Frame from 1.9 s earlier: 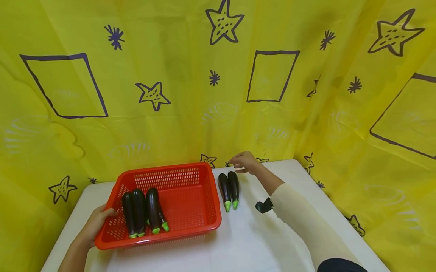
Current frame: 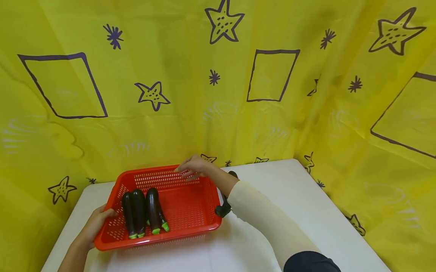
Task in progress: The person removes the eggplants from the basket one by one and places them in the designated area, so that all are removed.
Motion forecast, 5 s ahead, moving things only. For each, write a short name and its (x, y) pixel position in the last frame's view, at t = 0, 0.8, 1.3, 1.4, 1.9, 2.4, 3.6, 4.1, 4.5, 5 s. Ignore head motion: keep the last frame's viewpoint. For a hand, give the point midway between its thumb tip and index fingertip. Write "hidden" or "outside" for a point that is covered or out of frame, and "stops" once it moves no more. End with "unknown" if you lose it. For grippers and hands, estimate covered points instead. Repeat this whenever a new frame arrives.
dark eggplant with green stem: (153, 209) (153, 209) (153, 209) (153, 209) (153, 209) (154, 210) (170, 193) (179, 181) (189, 171) (206, 164)
right hand: (179, 171) (165, 179) (159, 186) (158, 187) (156, 191) (156, 194) (169, 177) (181, 166) (192, 154) (210, 148)

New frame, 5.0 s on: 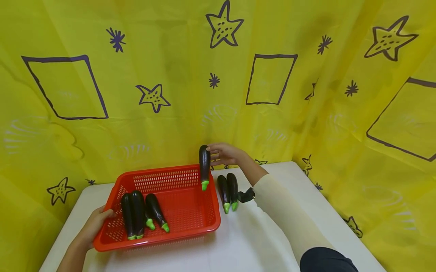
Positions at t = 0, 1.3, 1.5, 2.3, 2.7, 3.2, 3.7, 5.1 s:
dark eggplant with green stem: (205, 165) (241, 175) (242, 179) (244, 185) (242, 185) stops
right hand: (210, 150) (248, 161) (247, 165) (248, 170) (247, 172) (245, 174) (244, 175) (242, 161)

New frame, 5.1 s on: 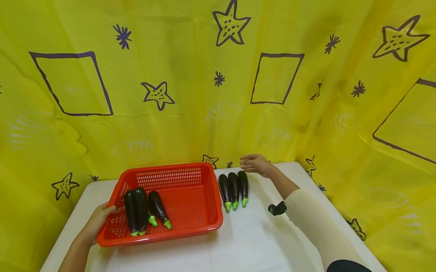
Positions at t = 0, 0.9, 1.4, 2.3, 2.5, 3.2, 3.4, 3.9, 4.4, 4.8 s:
right hand: (246, 161) (216, 161) (199, 162) (175, 175) (172, 177) (162, 189) (161, 192) (160, 197) stops

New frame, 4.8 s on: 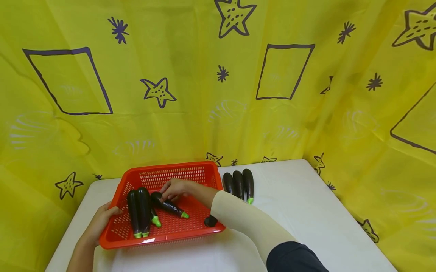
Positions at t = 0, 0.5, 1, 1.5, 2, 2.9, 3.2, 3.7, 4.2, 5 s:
dark eggplant with green stem: (168, 205) (169, 203) (173, 195) (177, 187) (185, 182) (202, 179) (211, 180) (226, 183) (239, 183) (256, 182)
right hand: (163, 199) (164, 198) (169, 190) (173, 179) (183, 173) (203, 166) (213, 168) (228, 170) (243, 171) (259, 171)

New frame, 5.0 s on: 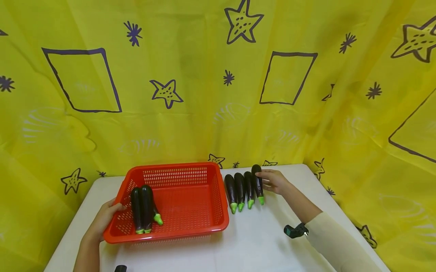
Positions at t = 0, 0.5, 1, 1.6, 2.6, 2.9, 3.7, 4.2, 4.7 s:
right hand: (261, 174) (263, 177) (262, 179) (264, 181) (264, 173) (252, 167) (207, 167) (182, 169) (170, 172)

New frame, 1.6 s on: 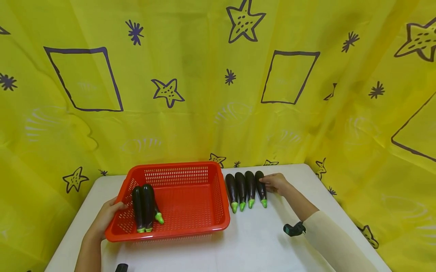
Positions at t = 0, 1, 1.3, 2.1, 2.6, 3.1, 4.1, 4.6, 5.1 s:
right hand: (265, 181) (265, 172) (253, 167) (208, 166) (183, 169) (171, 172) (155, 188) (154, 194) (157, 189)

